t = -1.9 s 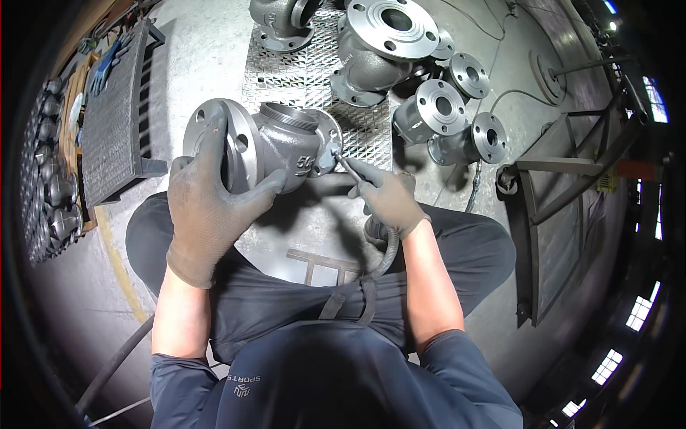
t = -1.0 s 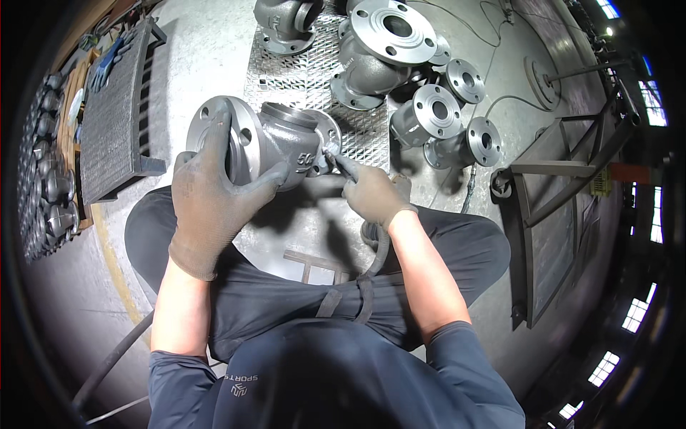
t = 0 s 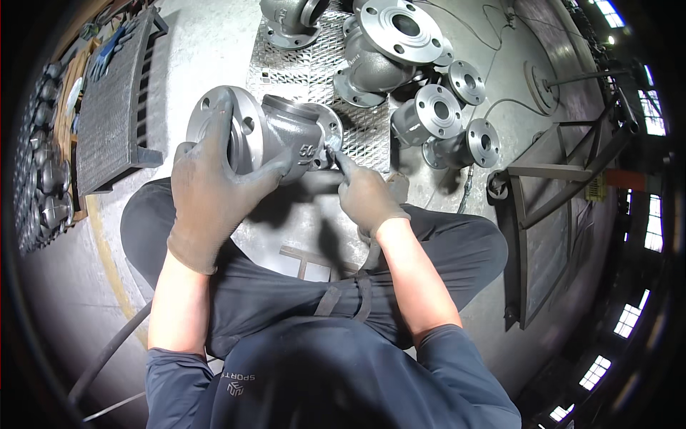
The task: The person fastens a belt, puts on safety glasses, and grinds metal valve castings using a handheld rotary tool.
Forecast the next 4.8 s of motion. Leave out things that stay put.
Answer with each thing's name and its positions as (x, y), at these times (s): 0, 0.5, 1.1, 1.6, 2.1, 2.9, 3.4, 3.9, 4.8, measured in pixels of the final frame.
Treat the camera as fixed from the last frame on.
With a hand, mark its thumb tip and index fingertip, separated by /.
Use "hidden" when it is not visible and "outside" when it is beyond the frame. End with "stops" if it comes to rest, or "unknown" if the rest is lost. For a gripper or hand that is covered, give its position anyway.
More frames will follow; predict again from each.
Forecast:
gray flanged valve casting: (272, 136) (274, 136) (272, 135) (274, 134) (272, 135) (273, 133) (276, 124) (263, 122) (249, 125)
handheld rotary grinder: (345, 172) (345, 181) (359, 178) (371, 167) (357, 173) (360, 166) (361, 160) (321, 153) (306, 152)
left hand: (282, 162)/(226, 94) (277, 158)/(227, 93) (275, 158)/(225, 93) (271, 160)/(224, 92) (276, 158)/(227, 91) (276, 158)/(228, 92) (270, 123)/(220, 73) (214, 150)/(191, 93) (195, 153)/(176, 99)
right hand: (346, 186)/(334, 155) (351, 188)/(335, 159) (361, 183)/(346, 157) (375, 182)/(352, 157) (363, 178)/(348, 158) (359, 175)/(341, 149) (365, 169)/(350, 140) (321, 164)/(323, 131) (306, 170)/(307, 132)

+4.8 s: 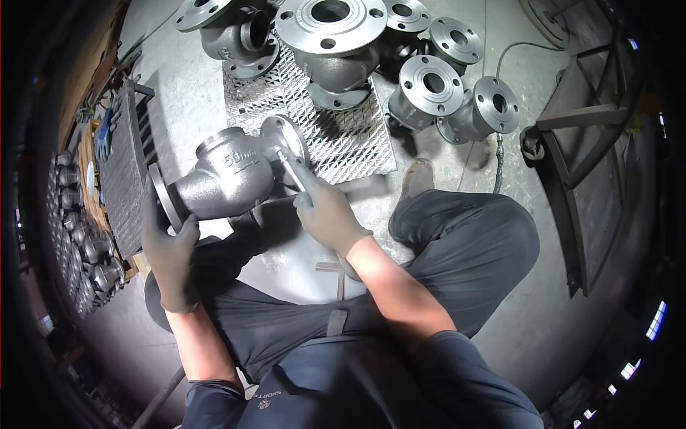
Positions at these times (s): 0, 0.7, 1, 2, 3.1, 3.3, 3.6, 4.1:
handheld rotary grinder: (297, 179) (282, 181) (292, 189) (300, 178) (298, 183) stops
right hand: (302, 196)/(292, 158) (299, 206)/(281, 167) (300, 209)/(291, 167) (302, 201)/(291, 160) (300, 204)/(298, 161) (301, 203)/(297, 161) (298, 201)/(289, 160) (298, 202)/(289, 160)

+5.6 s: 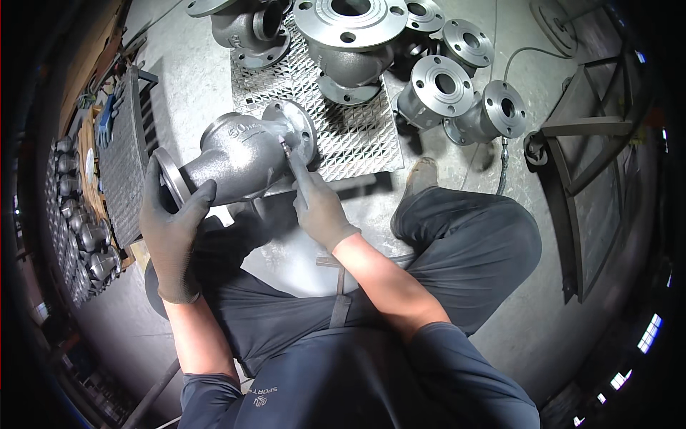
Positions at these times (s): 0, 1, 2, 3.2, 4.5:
gray flanged valve casting: (236, 159) (243, 169) (232, 171) (230, 167) (228, 174)
handheld rotary grinder: (296, 172) (337, 184) (300, 183) (300, 176) (322, 175)
left hand: (205, 185)/(165, 157) (212, 180)/(166, 145) (183, 180)/(150, 168) (185, 177)/(157, 171) (224, 198)/(164, 161)
right hand: (304, 193)/(297, 151) (339, 200)/(331, 163) (300, 203)/(297, 166) (302, 193)/(300, 155) (324, 193)/(317, 158)

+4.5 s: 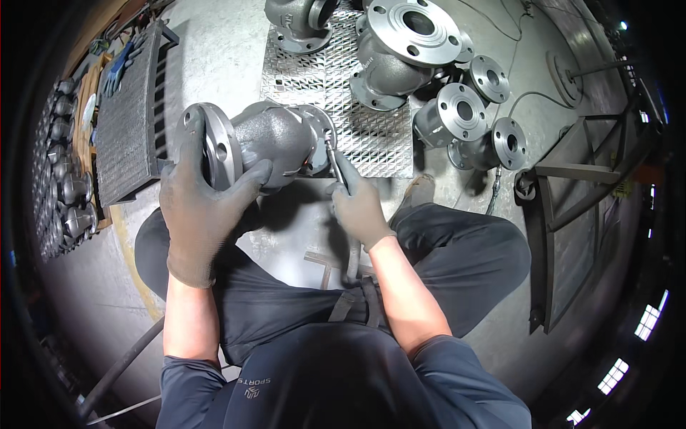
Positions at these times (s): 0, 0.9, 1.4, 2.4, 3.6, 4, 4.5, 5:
gray flanged valve casting: (264, 144) (256, 147) (250, 146) (242, 148) stops
handheld rotary grinder: (337, 169) (324, 183) (328, 166) (342, 165) (352, 179) (348, 175) (347, 169) (339, 172)
right hand: (337, 187)/(335, 153) (327, 198)/(324, 167) (331, 183)/(326, 150) (347, 170)/(329, 139) (355, 188)/(334, 161) (354, 182)/(337, 157) (349, 183)/(331, 158) (347, 180)/(324, 154)

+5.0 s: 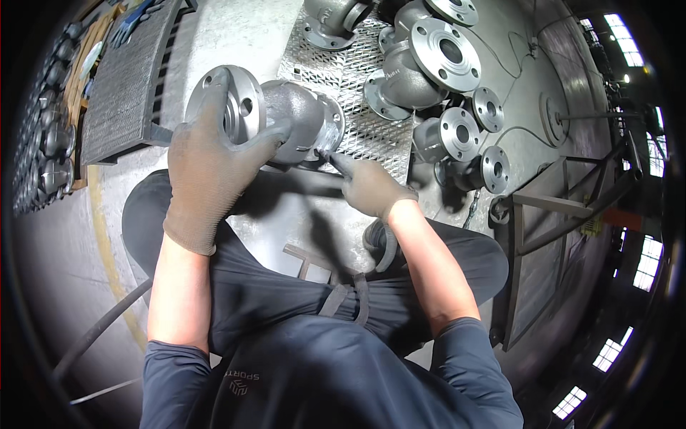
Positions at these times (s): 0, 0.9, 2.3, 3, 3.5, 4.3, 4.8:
gray flanged valve casting: (273, 120) (279, 119) (266, 120) (265, 130) (268, 124) (121, 62) (110, 54)
handheld rotary grinder: (343, 168) (357, 158) (268, 169) (374, 167) (380, 155) (362, 144) (400, 149)
left hand: (277, 130)/(220, 77) (276, 139)/(226, 71) (219, 173)/(207, 94) (227, 119)/(191, 80) (258, 136)/(210, 79) (118, 35)/(117, 18) (208, 87)/(210, 76)
right hand: (350, 176)/(330, 148) (357, 172)/(344, 141) (270, 199)/(273, 143) (366, 189)/(375, 153) (373, 176)/(380, 145) (362, 164)/(363, 132) (395, 177)/(406, 136)

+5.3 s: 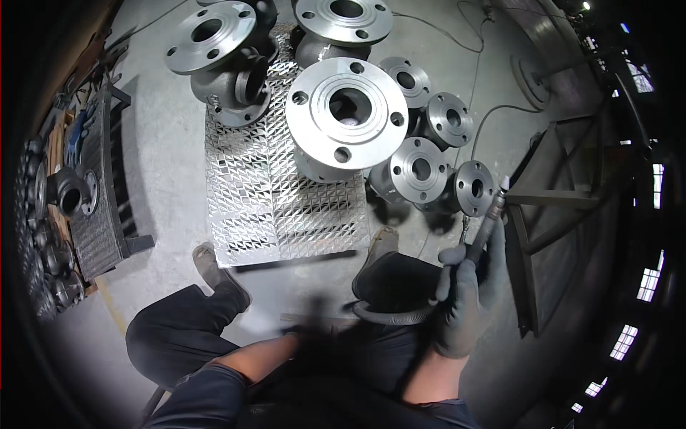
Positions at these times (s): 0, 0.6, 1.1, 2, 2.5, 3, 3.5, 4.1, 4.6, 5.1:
handheld rotary grinder: (481, 236) (495, 269) (485, 244) (408, 234) (409, 239) (391, 282) (386, 279) (386, 281) (369, 289) (369, 286)
gray flanged valve casting: (342, 123) (342, 123) (330, 127) (273, 224) (291, 215) (310, 207) (309, 210) (314, 207) stops
left hand: (318, 345)/(319, 342) (325, 296)/(319, 272) (331, 134)/(366, 103) (287, 264)/(318, 187) (264, 231)/(240, 154) (269, 165)/(266, 160) (276, 167)/(273, 164) (278, 162)/(274, 160) stops
right hand: (464, 261)/(489, 216) (480, 294)/(503, 246) (467, 272)/(489, 228) (401, 252)/(417, 212) (403, 267)/(416, 218) (408, 310)/(384, 260) (400, 312)/(379, 261) (398, 315)/(372, 264) (390, 319)/(362, 269) (394, 313)/(364, 263)

